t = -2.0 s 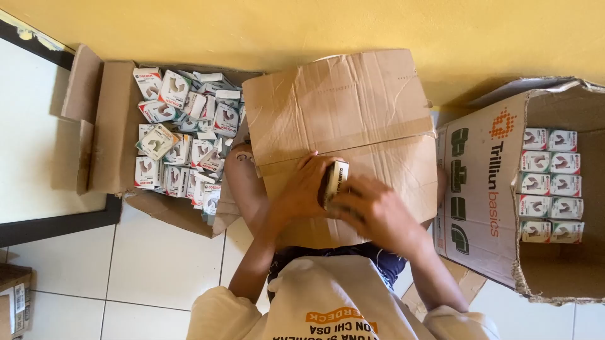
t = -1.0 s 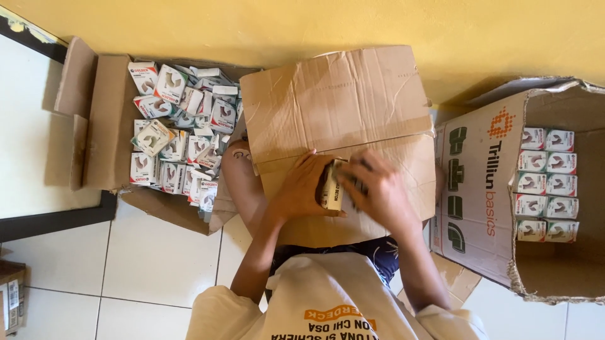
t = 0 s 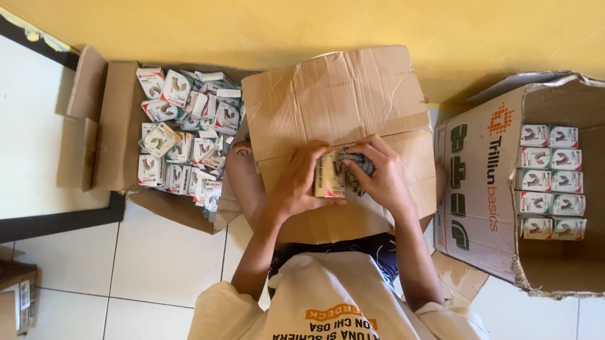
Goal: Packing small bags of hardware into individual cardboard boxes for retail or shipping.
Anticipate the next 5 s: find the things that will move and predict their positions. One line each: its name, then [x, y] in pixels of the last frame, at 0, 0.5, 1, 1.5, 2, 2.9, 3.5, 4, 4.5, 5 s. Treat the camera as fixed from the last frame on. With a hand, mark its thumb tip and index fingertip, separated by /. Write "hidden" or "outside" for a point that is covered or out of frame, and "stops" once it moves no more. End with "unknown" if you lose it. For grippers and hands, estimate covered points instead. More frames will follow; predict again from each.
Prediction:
small printed cardboard box: [329, 176] [320, 175] [319, 178] [321, 175] [324, 174] [323, 172] [321, 167] [328, 163] [337, 169] [333, 175]
grey checkered cloth: [358, 168] [334, 162] [324, 163] [335, 171] [345, 182] [344, 180] [342, 184] [367, 171] [368, 199] [366, 184]
left hand: [339, 206]/[333, 148] [332, 204]/[316, 149] [330, 203]/[315, 150] [332, 203]/[318, 150] [334, 200]/[318, 147] [334, 201]/[318, 146] [321, 196]/[320, 139] [349, 192]/[309, 138] [341, 195]/[344, 143] [343, 195]/[345, 154]
right hand: [346, 161]/[347, 154] [324, 160]/[327, 154] [314, 162]/[318, 157] [327, 174]/[329, 167] [332, 184]/[335, 179] [328, 180]/[330, 175] [317, 187]/[320, 179] [359, 167]/[363, 161] [351, 195]/[352, 189] [351, 179]/[353, 171]

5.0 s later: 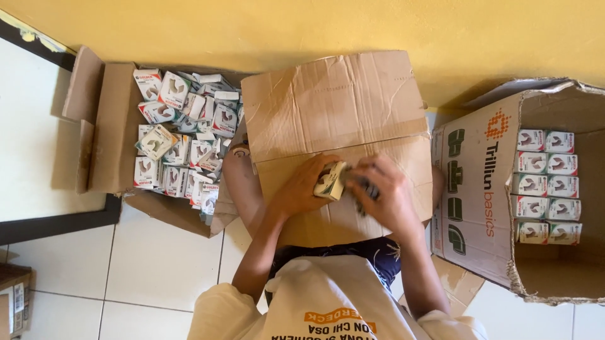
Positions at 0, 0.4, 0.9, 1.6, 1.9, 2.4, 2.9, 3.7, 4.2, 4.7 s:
small printed cardboard box: [330, 180] [329, 181] [326, 172] [318, 169] [322, 179] [311, 161] [318, 156] [308, 163] [316, 164] [317, 166]
grey checkered cloth: [363, 190] [361, 188] [370, 187] [360, 179] [348, 200] [360, 179] [338, 200] [360, 164] [378, 168] [378, 168]
left hand: [340, 201]/[342, 159] [337, 202]/[341, 161] [343, 204]/[332, 146] [306, 150]/[323, 147] [324, 158]/[326, 151] [301, 147]/[297, 121] [301, 143]/[297, 147] [306, 147]/[303, 138] [303, 139]/[309, 142] [306, 142]/[312, 138]
right hand: [348, 184]/[349, 176] [346, 183]/[347, 177] [357, 179]/[359, 171] [349, 169]/[350, 162] [331, 193]/[332, 186] [348, 169]/[352, 161] [327, 191]/[331, 185] [352, 154]/[357, 142] [336, 190]/[328, 176] [327, 184]/[322, 174]

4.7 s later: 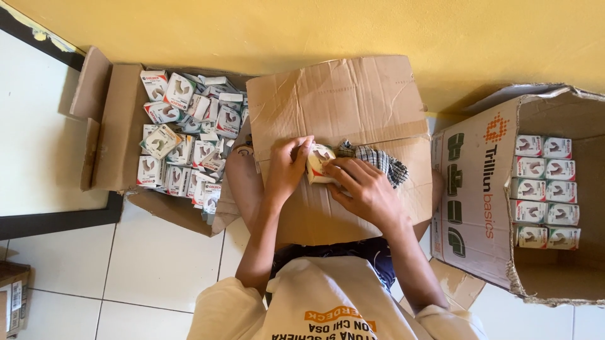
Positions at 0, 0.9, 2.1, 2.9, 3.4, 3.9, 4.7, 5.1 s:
small printed cardboard box: [320, 163] [323, 162] [321, 137] [319, 112] stops
grey checkered cloth: [380, 163] [380, 163] [380, 163] [365, 162] [366, 170] [353, 185] [352, 174] [353, 171]
clear bag of white hardware clips: hidden hidden [373, 164] [333, 166] [335, 169] [332, 170] [325, 175] [325, 181]
left hand: [310, 140]/[316, 136] [336, 180]/[322, 136] [323, 155]/[302, 121] [332, 164]/[315, 139] [340, 185]/[338, 161] [337, 180]/[337, 157] [337, 196]/[331, 157] [325, 198]/[329, 163]
right hand: [330, 181]/[326, 171] [353, 164]/[338, 167] [411, 152]/[407, 152] [356, 149]/[369, 137] [361, 170]/[362, 153] [341, 184]/[341, 176] [345, 174]/[347, 168] [350, 166]/[349, 159]

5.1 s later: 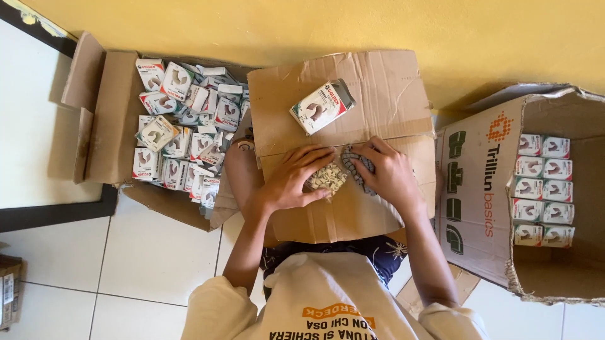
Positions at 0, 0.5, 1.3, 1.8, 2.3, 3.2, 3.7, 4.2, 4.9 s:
grey checkered cloth: [359, 168] [362, 168] [346, 189] [329, 178] [333, 178] [333, 177] [339, 181] [339, 174] [357, 164]
clear bag of white hardware clips: [328, 178] [334, 172] [332, 169] [329, 166] [329, 164] [334, 160] [335, 164] [337, 161] [336, 168]
left hand: [328, 194]/[333, 159] [334, 184]/[334, 153] [334, 195]/[332, 152] [330, 192]/[329, 152] [329, 195]/[327, 149] [332, 191]/[325, 143] [334, 194]/[331, 151] stops
right hand: [354, 162]/[353, 155] [352, 161]/[353, 155] [332, 188]/[333, 181] [326, 184]/[328, 173] [327, 184]/[327, 174] [325, 186]/[325, 176] [331, 186]/[330, 175] [332, 182]/[334, 172] [345, 163]/[350, 155]

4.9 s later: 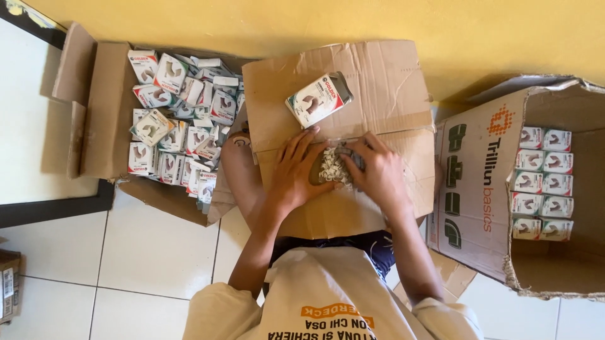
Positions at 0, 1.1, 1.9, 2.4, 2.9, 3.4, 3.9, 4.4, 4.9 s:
grey checkered cloth: [354, 161] [345, 177] [339, 148] [350, 145] [355, 150] [359, 162] [360, 172] [355, 191] [357, 190]
right hand: [342, 159]/[347, 151] [334, 181]/[335, 173] [329, 147]/[334, 139] [341, 139]/[346, 131] [348, 146]/[352, 138] [348, 157]/[354, 147] [348, 167]/[353, 158] [344, 190]/[345, 182] [343, 187]/[345, 182]

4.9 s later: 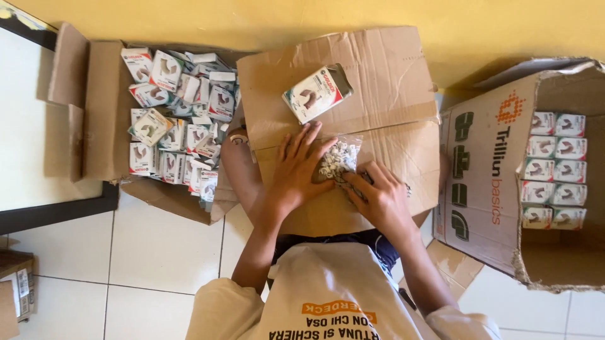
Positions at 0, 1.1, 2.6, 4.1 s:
grey checkered cloth: [359, 187] [336, 171] [358, 170] [333, 160]
clear bag of white hardware clips: [338, 159] [332, 155] [330, 166] [324, 170]
left hand: [334, 187]/[336, 140] [334, 188]/[334, 139] [340, 183]/[336, 143] [329, 191]/[323, 147]
right hand: [346, 185]/[347, 179] [331, 169]/[333, 161] [342, 165]/[342, 156] [325, 166]/[328, 156]

